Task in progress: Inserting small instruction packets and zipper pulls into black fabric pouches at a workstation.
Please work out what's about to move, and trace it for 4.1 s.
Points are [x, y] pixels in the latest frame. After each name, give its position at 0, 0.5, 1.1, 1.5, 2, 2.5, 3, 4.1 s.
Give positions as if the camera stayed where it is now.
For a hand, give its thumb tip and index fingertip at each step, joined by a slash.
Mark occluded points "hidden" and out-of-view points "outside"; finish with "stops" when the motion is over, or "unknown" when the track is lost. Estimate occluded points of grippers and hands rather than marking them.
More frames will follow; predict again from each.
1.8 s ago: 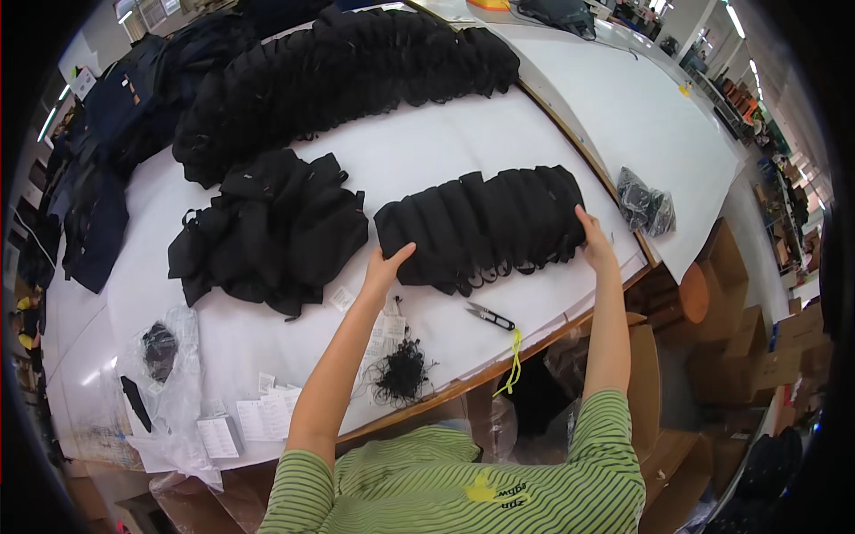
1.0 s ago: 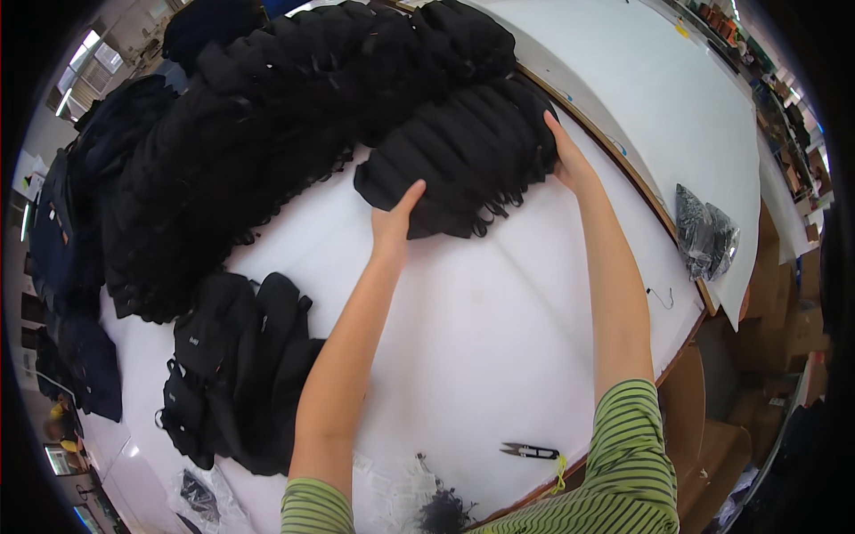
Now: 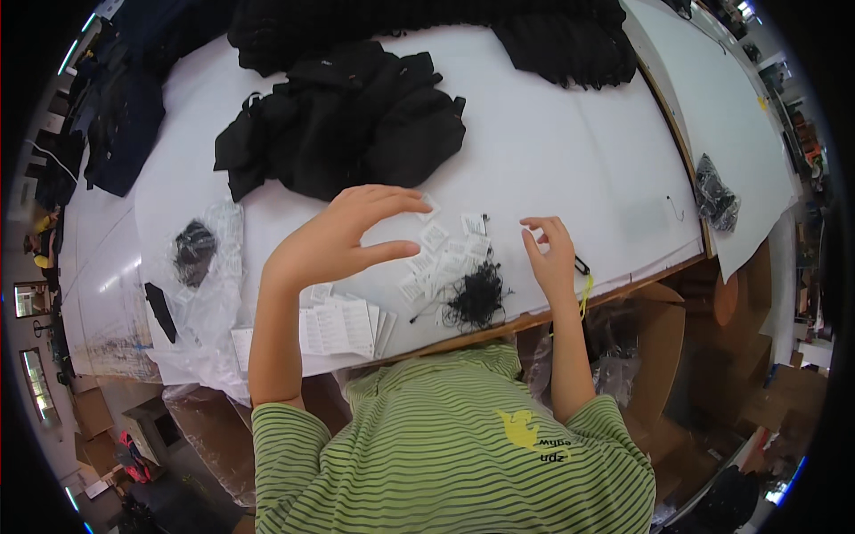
black and white hang tag: [347, 327] [347, 327] [347, 327] [342, 329] [351, 334] [337, 339] [384, 352] [407, 367]
black tag string: hidden hidden [461, 276] [515, 244] [506, 251] [504, 244] [411, 328] [415, 323]
left hand: [411, 251]/[426, 211] [316, 330]/[279, 308] [342, 328]/[311, 308] [336, 328]/[312, 312] [336, 328]/[326, 325] [330, 334]/[321, 334] [408, 337]/[390, 309] [401, 312]/[402, 314]
right hand: [526, 233]/[526, 222] [435, 306]/[433, 295] [480, 271]/[477, 266] [531, 244]/[538, 231] [510, 254]/[516, 252] [505, 247]/[512, 248] [415, 331]/[420, 324] [430, 332]/[426, 335]

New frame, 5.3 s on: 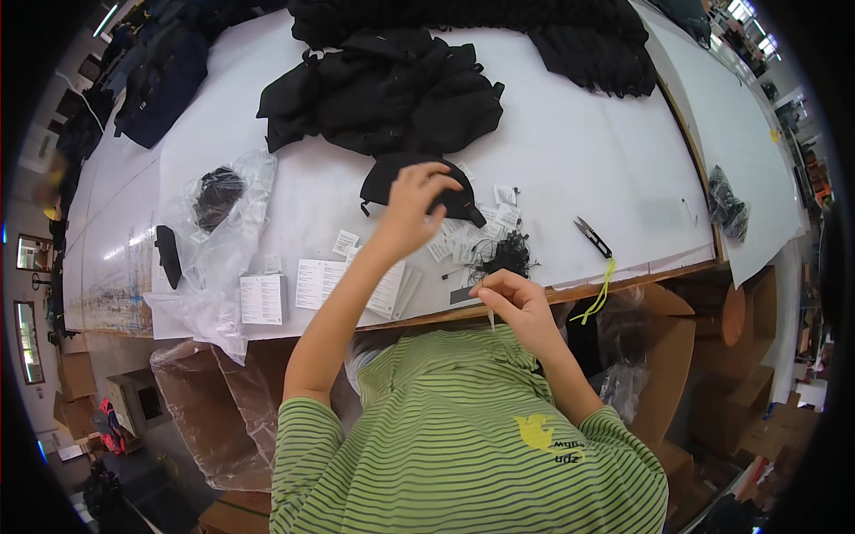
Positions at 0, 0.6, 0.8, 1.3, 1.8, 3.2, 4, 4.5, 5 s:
black zippered pouch: [419, 184] [433, 218] [435, 232] [427, 239] [422, 247] [426, 255] [444, 260] [440, 285] [441, 283]
black and white hang tag: [470, 296] hidden hidden hidden [445, 310] [482, 309] [492, 331] [495, 328] [498, 325]
black tag string: [478, 286] [480, 266] [476, 269] [464, 279] [450, 289] hidden hidden hidden hidden
left hand: [439, 213]/[454, 188] [455, 268]/[449, 252] [450, 283]/[444, 270] [432, 288]/[427, 283] [434, 292]/[434, 285] [476, 329]/[474, 322] [429, 276]/[434, 258] [427, 309]/[435, 287] [420, 307]/[429, 294]
right hand: [481, 291]/[475, 292] [493, 267]/[492, 266] [463, 279]/[466, 273] [451, 287]/[452, 279] [477, 271]/[483, 264] [450, 274]/[456, 264] [485, 256]/[483, 251] [476, 273]/[475, 268] [478, 276]/[477, 267]

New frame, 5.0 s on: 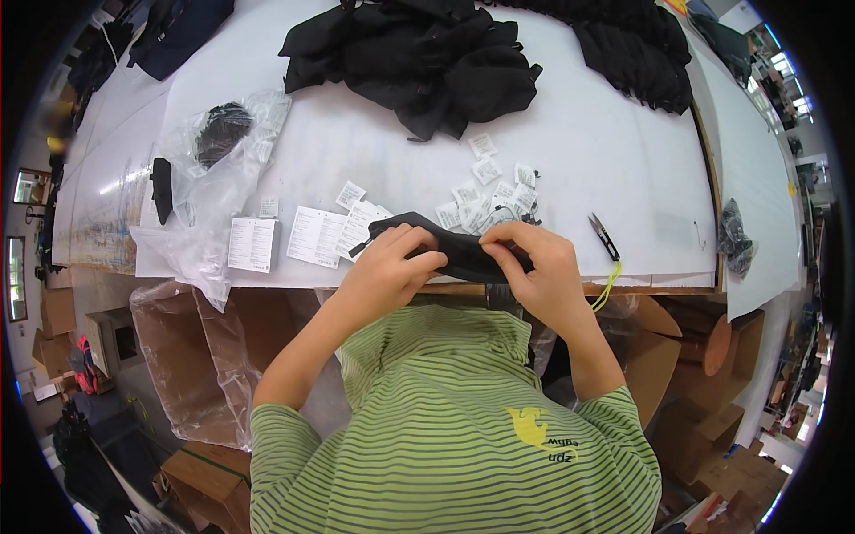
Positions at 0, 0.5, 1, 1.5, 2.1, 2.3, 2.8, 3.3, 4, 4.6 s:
black zippered pouch: [452, 251] [452, 248] [454, 250] [444, 191] [429, 192] [418, 204] [453, 295] [451, 295] [452, 301] [460, 302]
black and white hang tag: [504, 305] [508, 302] [510, 296] [487, 245] [564, 219] [592, 227] [552, 200] [549, 197] [525, 207] [527, 211]
black tag string: hidden hidden hidden [504, 197] [523, 176] [532, 197] [550, 246] [539, 239] hidden hidden
left hand: [423, 273]/[436, 261] [437, 263]/[437, 245] [447, 276]/[451, 261] [441, 229]/[433, 211] [417, 224]/[406, 211] [395, 234]/[395, 213] [435, 324]/[431, 307] [439, 323]/[429, 308] [443, 335]/[431, 321] [439, 327]/[434, 313]
right hand: [494, 249]/[494, 240] [491, 250]/[491, 241] [496, 240]/[495, 234] [491, 253]/[484, 224] [570, 215]/[553, 197] [585, 257]/[607, 185] [544, 205]/[546, 214] [566, 192]/[546, 209] [538, 191]/[528, 224] [545, 190]/[528, 201]

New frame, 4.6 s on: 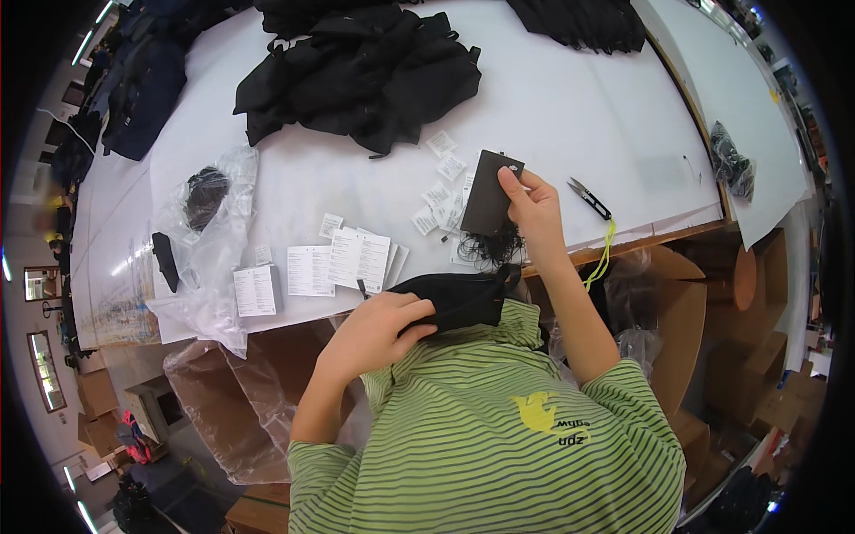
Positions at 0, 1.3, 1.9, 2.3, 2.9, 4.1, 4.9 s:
black zippered pouch: [448, 300] [464, 264] [406, 230] [447, 257] [413, 243] [395, 249] [437, 258]
black and white hang tag: [490, 195] [467, 241] hidden hidden hidden hidden hidden
left hand: [433, 329]/[425, 317] [440, 240]/[437, 212] [414, 235]/[404, 218] [445, 262]/[439, 239] [411, 238]/[409, 224] [389, 241]/[392, 227] [443, 274]/[432, 256]
right hand: [501, 169]/[490, 185] [496, 291]/[502, 277] [479, 244]/[464, 242] [488, 201]/[488, 167] [457, 251]/[460, 244] [442, 325]/[443, 317] [485, 189]/[481, 189]

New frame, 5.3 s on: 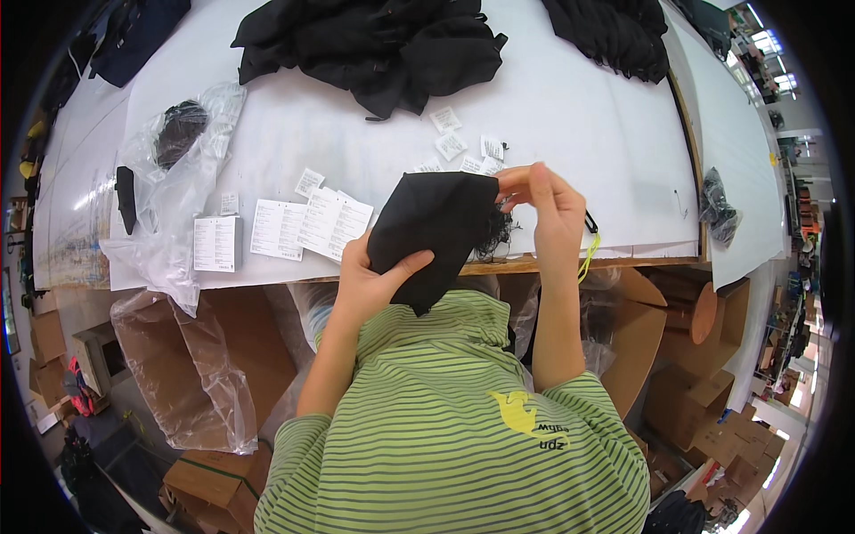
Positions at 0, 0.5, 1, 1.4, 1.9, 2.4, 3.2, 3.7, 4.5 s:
black zippered pouch: [430, 234] [439, 231] [431, 257] [429, 261] [441, 295] [437, 289] [437, 306] [436, 308] [563, 137]
left hand: [427, 256]/[419, 238] [408, 254]/[394, 209] [408, 251]/[418, 237] [406, 246]/[406, 229] [415, 235]/[415, 229] [402, 224]/[398, 213] [405, 249]/[403, 239] [402, 247]/[401, 239] [288, 254]/[310, 262]
right hand: [516, 171]/[505, 172] [475, 234]/[482, 211] [456, 250]/[457, 229] [453, 250]/[453, 230] [440, 259]/[449, 243] [441, 255]/[451, 246] [430, 268]/[448, 257] [429, 269]/[446, 259] [589, 104]/[603, 103]

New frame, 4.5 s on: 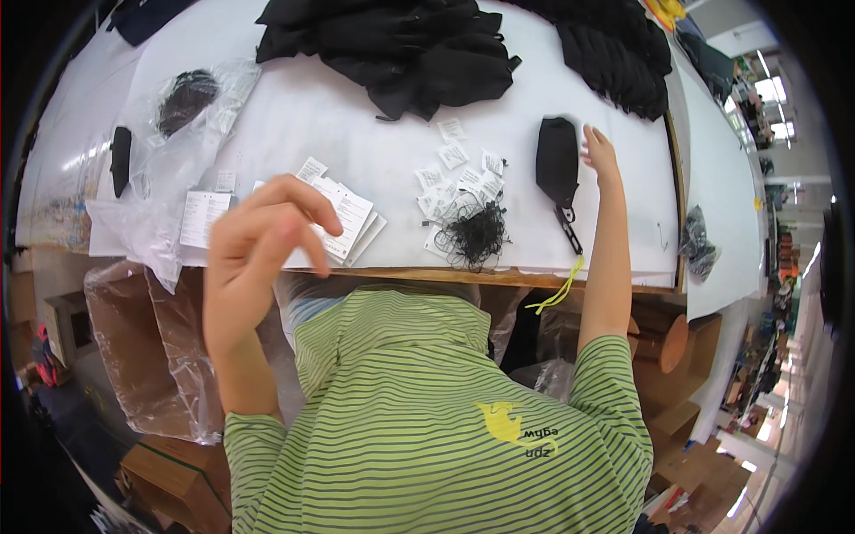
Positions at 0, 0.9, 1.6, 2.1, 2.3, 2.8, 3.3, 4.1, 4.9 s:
black zippered pouch: [557, 160] [550, 149] [556, 145] [563, 127] stops
black and white hang tag: [342, 218] [342, 218] [342, 218] [342, 218] [342, 218] [342, 218] [358, 233] [356, 198] [363, 207]
black tag string: hidden hidden hidden hidden [437, 224] [487, 164] [474, 160] [459, 176] [447, 197]
right hand: [586, 131]/[599, 132] [528, 179]/[557, 144] [533, 173]/[561, 141] [446, 217]/[450, 211] [441, 224]/[446, 219] [494, 146]/[490, 139] [492, 136]/[489, 139] [534, 170]/[525, 174] [502, 191]/[498, 195]

